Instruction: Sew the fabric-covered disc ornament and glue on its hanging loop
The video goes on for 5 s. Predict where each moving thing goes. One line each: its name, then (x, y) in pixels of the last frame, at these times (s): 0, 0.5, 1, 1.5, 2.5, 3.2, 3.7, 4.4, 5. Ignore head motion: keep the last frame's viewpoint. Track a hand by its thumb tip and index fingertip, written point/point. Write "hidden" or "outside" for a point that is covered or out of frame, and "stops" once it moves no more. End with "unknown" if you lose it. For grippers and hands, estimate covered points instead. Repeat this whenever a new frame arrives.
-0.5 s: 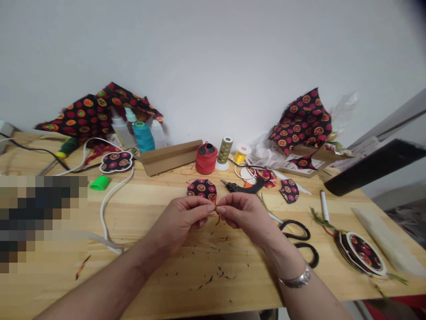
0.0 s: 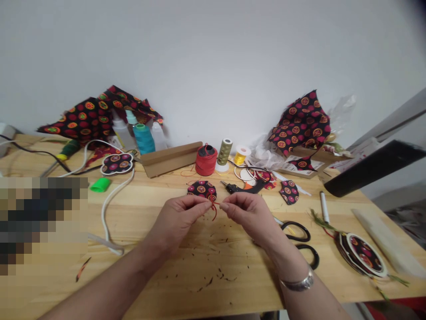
short red cord: (214, 205) (212, 204) (213, 205) (214, 204) (216, 202) (220, 203) (221, 204) (223, 205) (220, 201)
left hand: (213, 203)/(215, 207) (212, 200)/(215, 203) (212, 201)/(212, 206) (214, 205)/(218, 212) (215, 208)/(218, 213) (213, 203)/(216, 205) (219, 213)/(222, 216) (211, 215)/(218, 220) (215, 214)/(220, 199)
right hand: (220, 204)/(222, 211) (212, 219)/(209, 217) (207, 232)/(206, 237) (214, 203)/(208, 207) (219, 205)/(215, 205) (222, 201)/(223, 208) (222, 199)/(224, 208) (225, 197)/(230, 204) (216, 206)/(219, 212)

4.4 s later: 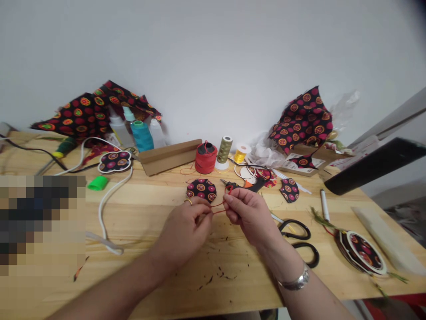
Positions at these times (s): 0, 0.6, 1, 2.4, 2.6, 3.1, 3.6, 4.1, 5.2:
short red cord: (222, 204) (219, 200) (218, 201) (219, 209) (220, 209) (217, 208) (215, 206) (214, 205) (215, 211)
left hand: (210, 213)/(218, 218) (215, 213)/(220, 198) (217, 210)/(223, 206) (217, 212)/(219, 215) (218, 213)/(219, 215) (214, 207)/(213, 212) (214, 204)/(213, 212) (215, 207)/(215, 211) (217, 211)/(219, 214)
right hand: (225, 195)/(229, 203) (215, 205)/(218, 211) (214, 205)/(215, 212) (217, 206)/(221, 206) (218, 208)/(220, 207) (225, 192)/(217, 204) (215, 208)/(218, 212) (215, 208)/(218, 212) (212, 207)/(218, 218)

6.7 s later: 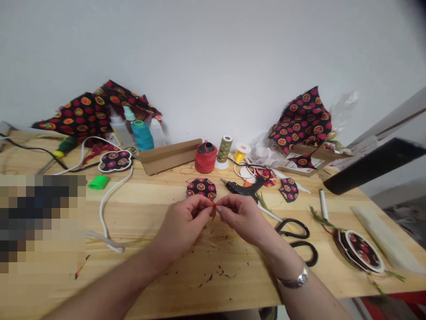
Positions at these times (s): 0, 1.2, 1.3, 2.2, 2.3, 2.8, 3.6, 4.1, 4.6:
short red cord: (214, 207) (213, 207) (212, 205) (205, 203) (204, 204) (212, 205) (218, 204) (215, 202) (215, 201)
left hand: (212, 209)/(214, 210) (211, 209)/(216, 209) (210, 207)/(215, 208) (210, 198)/(210, 202) (209, 198)/(209, 202) (215, 202)/(217, 208) (218, 209)/(217, 223) (216, 208)/(217, 214) (214, 206)/(215, 216)
right hand: (220, 209)/(213, 213) (218, 209)/(213, 212) (218, 210)/(212, 211) (214, 218)/(208, 219) (209, 226)/(207, 230) (221, 193)/(217, 202) (216, 200)/(217, 207) (211, 206)/(207, 213) (211, 207)/(208, 204)

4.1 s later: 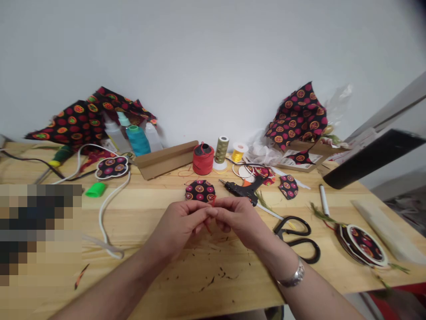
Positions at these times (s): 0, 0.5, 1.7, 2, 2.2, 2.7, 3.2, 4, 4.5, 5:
left hand: (214, 210)/(216, 216) (212, 208)/(214, 218) (215, 209)/(215, 212) (215, 214)/(221, 215) (214, 216)/(223, 217) (208, 209)/(211, 213) (215, 211)/(217, 201) (215, 211)/(216, 214) (215, 211)/(215, 215) (214, 207)/(212, 213)
right hand: (208, 209)/(206, 215) (209, 209)/(206, 206) (219, 199)/(221, 207) (219, 199)/(220, 206) (219, 199)/(220, 206) (218, 198)/(223, 206) (214, 205)/(217, 210) (213, 207)/(217, 210) (213, 207)/(218, 211) (219, 196)/(217, 211)

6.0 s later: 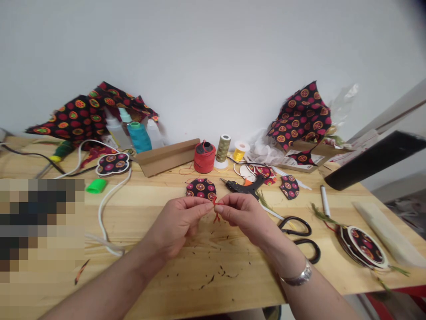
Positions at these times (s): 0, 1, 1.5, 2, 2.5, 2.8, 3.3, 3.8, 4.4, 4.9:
left hand: (214, 205)/(212, 210) (211, 201)/(212, 203) (208, 199)/(210, 199) (209, 199)/(209, 203) (212, 200)/(213, 205) (215, 205)/(218, 209) (214, 203)/(215, 213) (214, 204)/(215, 211) stops
right hand: (215, 207)/(219, 214) (219, 203)/(219, 212) (215, 211)/(213, 216) (212, 225)/(208, 228) (217, 197)/(210, 210) (214, 201)/(208, 205) (214, 206)/(210, 204) (218, 203)/(215, 208) (220, 201)/(217, 207) (221, 201)/(217, 207)

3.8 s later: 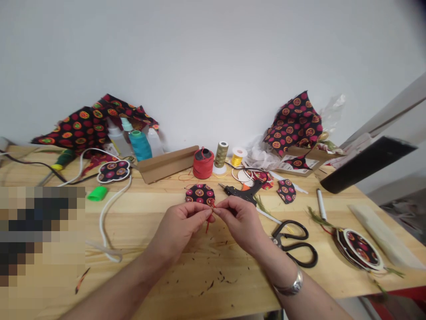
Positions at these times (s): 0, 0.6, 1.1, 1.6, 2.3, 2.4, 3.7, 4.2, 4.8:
short red cord: (212, 211) (214, 208) (214, 208) (218, 204) (218, 204) (219, 204) (215, 208) (215, 211) (216, 208)
left hand: (213, 210)/(214, 217) (215, 210)/(213, 218) (212, 211)/(211, 216) (212, 216)/(217, 215) (215, 224)/(218, 221) (208, 214)/(209, 215) (207, 209)/(212, 205) (216, 216)/(221, 214) (213, 216)/(217, 218)

